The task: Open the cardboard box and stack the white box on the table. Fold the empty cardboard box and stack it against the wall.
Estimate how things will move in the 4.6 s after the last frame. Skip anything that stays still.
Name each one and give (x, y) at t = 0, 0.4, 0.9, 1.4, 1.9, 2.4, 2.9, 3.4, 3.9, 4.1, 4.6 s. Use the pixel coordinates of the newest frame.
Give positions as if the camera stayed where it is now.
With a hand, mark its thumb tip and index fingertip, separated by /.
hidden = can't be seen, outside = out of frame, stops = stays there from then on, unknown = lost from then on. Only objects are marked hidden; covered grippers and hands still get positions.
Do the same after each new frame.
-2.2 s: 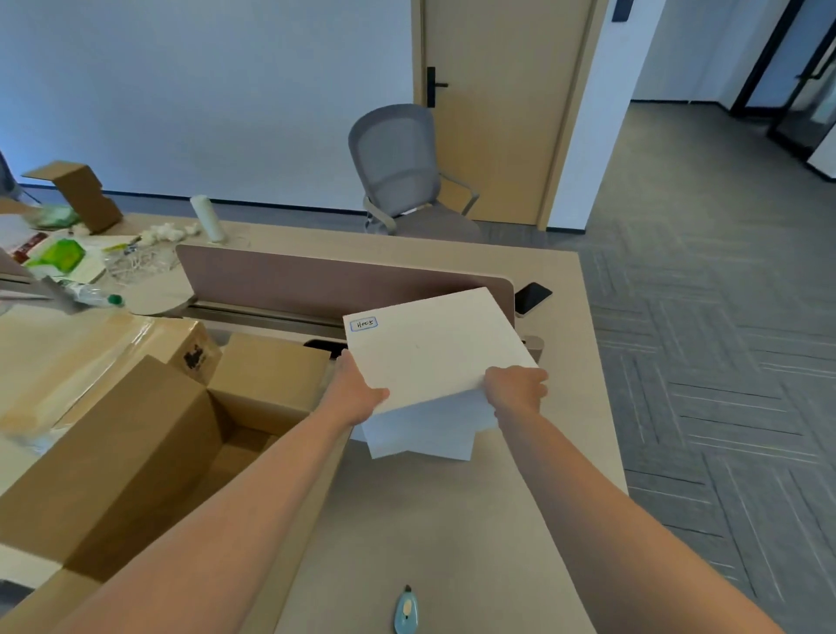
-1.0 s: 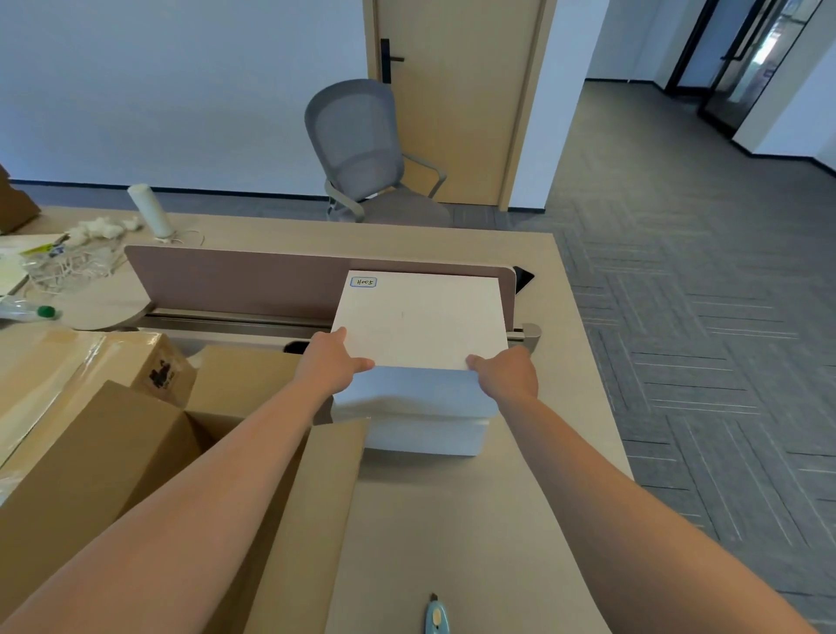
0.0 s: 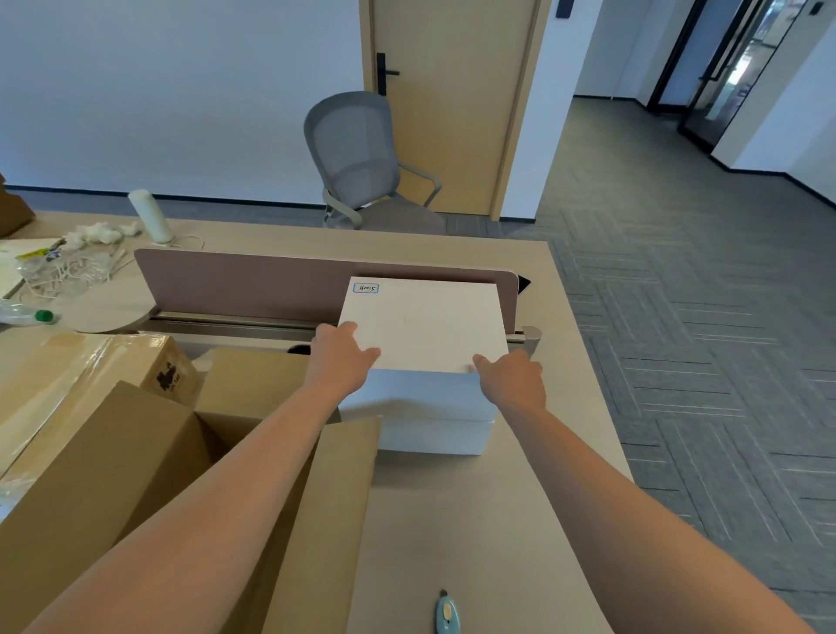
empty brown cardboard box: (216, 497) (216, 497) (216, 497) (216, 497) (217, 530) (201, 526) (231, 547) (262, 538) (264, 528) (273, 526) (278, 546)
left hand: (374, 346)/(351, 324) (359, 361)/(360, 362) (200, 596)/(206, 594) outside outside outside outside (60, 615)/(68, 628) (126, 454)/(124, 468) (158, 437)/(160, 440) (164, 486)/(165, 503)
right hand: (482, 356)/(509, 367) (441, 376)/(452, 367) (308, 585)/(302, 598) outside outside outside outside outside/(322, 617) (242, 571)/(260, 580) (243, 584)/(263, 591) (244, 582)/(265, 590)

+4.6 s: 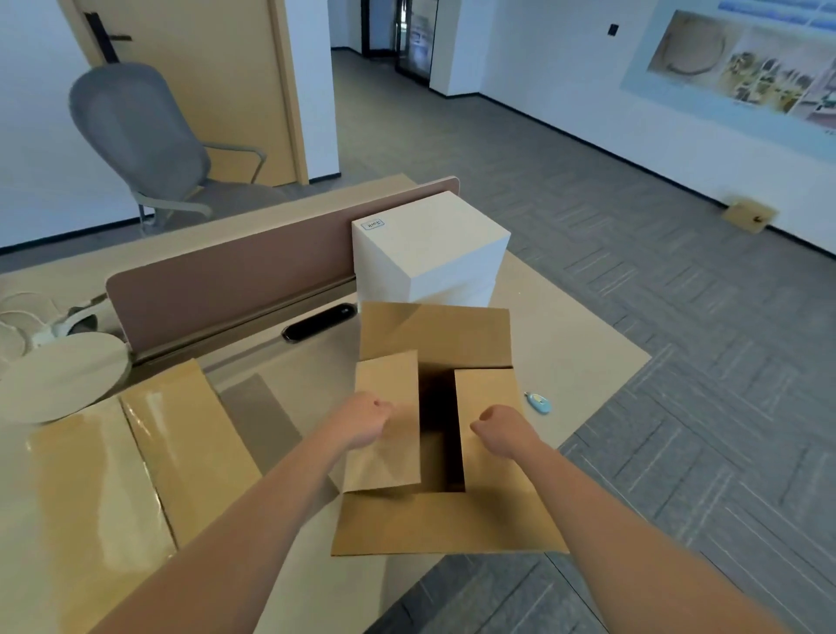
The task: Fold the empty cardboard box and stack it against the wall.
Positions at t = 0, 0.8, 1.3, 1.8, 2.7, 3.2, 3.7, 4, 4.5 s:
left hand: (387, 405)/(387, 423) (397, 437)/(393, 454) (422, 499)/(408, 491) (397, 445)/(391, 452) (404, 358)/(405, 367) (395, 321)/(385, 315) (396, 314)/(390, 311) (408, 376)/(400, 388) (423, 403)/(411, 377)
right hand: (477, 420)/(484, 422) (496, 448)/(498, 437) (533, 558)/(515, 530) (522, 442)/(509, 439) (471, 365)/(472, 351) (462, 320)/(456, 312) (477, 331)/(471, 333) (460, 400)/(467, 410) (461, 409)/(462, 391)

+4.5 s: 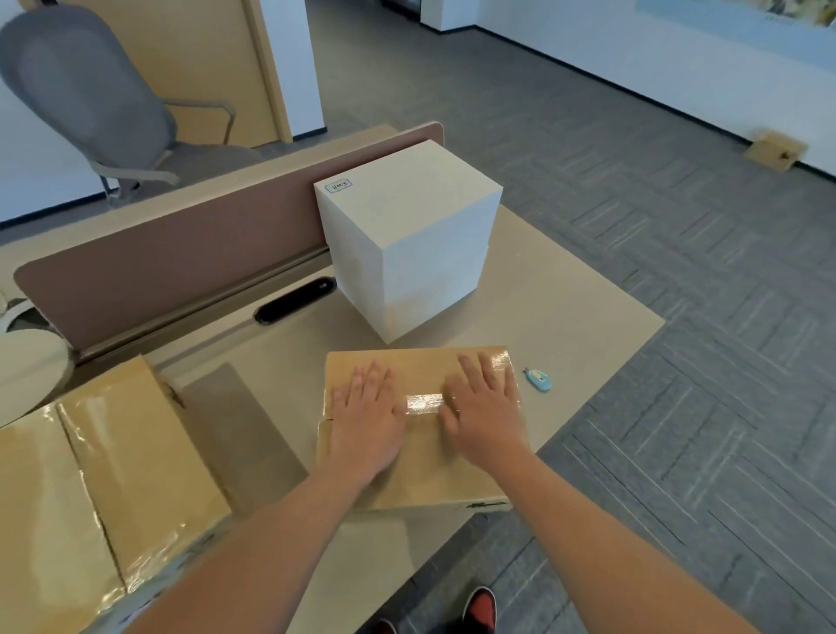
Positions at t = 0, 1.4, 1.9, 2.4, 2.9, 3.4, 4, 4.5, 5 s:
empty brown cardboard box: (421, 429) (423, 427) (503, 378) (807, 333) outside outside outside outside outside
left hand: (400, 396)/(387, 364) (372, 428)/(342, 386) (441, 365)/(412, 325) (755, 296)/(720, 254) outside outside outside outside outside
right hand: (443, 401)/(447, 379) (464, 417)/(493, 381) (567, 371)/(597, 348) outside outside outside outside outside outside

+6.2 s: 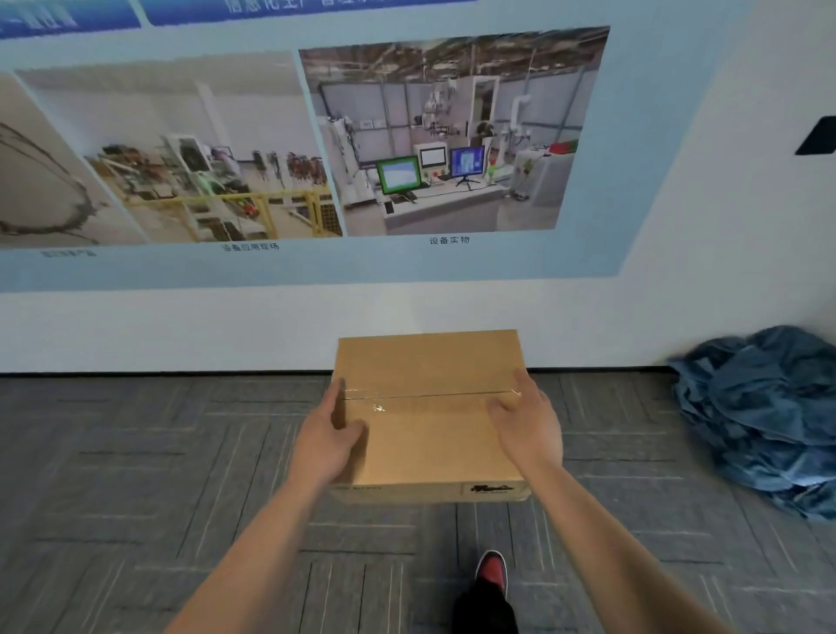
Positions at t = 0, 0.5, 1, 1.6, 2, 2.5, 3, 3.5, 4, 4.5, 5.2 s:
empty brown cardboard box: (430, 413) (438, 337) (441, 351) (443, 361) (443, 360) (443, 360) (454, 352) (454, 352) (454, 352) hidden hidden
left hand: (363, 419)/(339, 373) (408, 350)/(384, 327) (419, 355)/(403, 340) (422, 364)/(408, 351) (423, 364)/(409, 351) (421, 361)/(412, 350) (429, 249)/(434, 254) (491, 167)/(497, 180) outside unknown
right hand: (497, 399)/(519, 365) (476, 337)/(493, 317) (468, 349)/(481, 338) (467, 358)/(479, 348) (467, 360)/(478, 349) (469, 358)/(477, 347) (451, 246)/(452, 243) (521, 189)/(521, 186) outside unknown

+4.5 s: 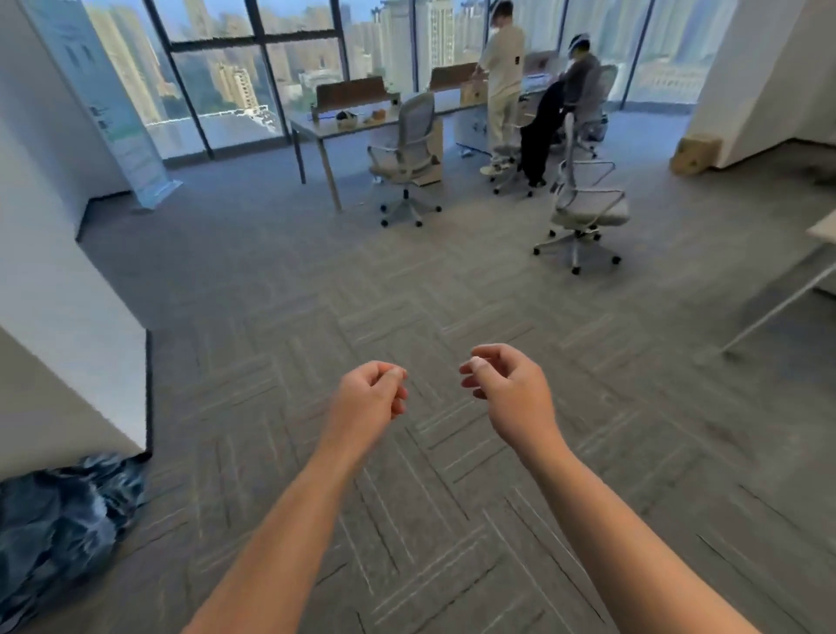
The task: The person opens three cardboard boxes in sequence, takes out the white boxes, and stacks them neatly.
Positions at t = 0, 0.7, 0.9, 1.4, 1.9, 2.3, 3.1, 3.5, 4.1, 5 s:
left hand: (397, 373)/(408, 384) (707, 224)/(714, 230) (766, 207)/(773, 212) (824, 159)/(827, 166) (769, 126)/(772, 130) (802, 112)/(805, 116) outside outside outside outside
right hand: (476, 359)/(468, 357) (778, 238)/(771, 232) (834, 218)/(828, 212) outside (807, 123)/(802, 121) (833, 112)/(829, 109) outside outside outside outside

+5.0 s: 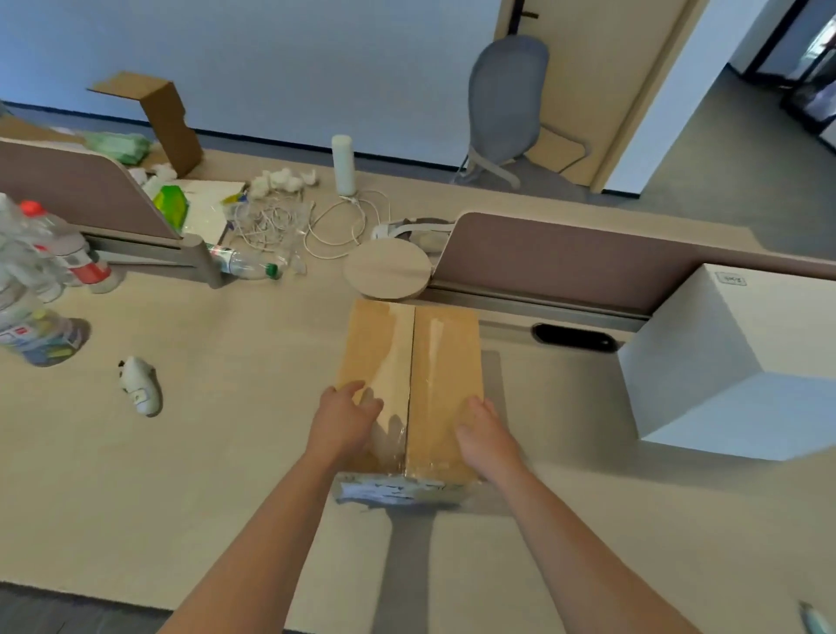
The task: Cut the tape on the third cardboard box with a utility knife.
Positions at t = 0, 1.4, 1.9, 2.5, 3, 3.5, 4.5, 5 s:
taped cardboard box with shipping label: (410, 395) (541, 522) stops
small light-blue utility knife: (815, 618) (815, 618) (815, 618) (814, 625) (798, 554) (680, 477) (549, 402) (541, 397)
left hand: (376, 393)/(362, 381) (763, 568)/(752, 568) outside outside (832, 548)/(825, 552) (628, 449)/(630, 458) (530, 408)/(519, 392) (521, 415)/(516, 409)
right hand: (469, 424)/(468, 403) (791, 617)/(776, 594) outside outside (810, 556)/(808, 565) (687, 484)/(693, 499) (550, 403)/(548, 403) (551, 406)/(544, 408)

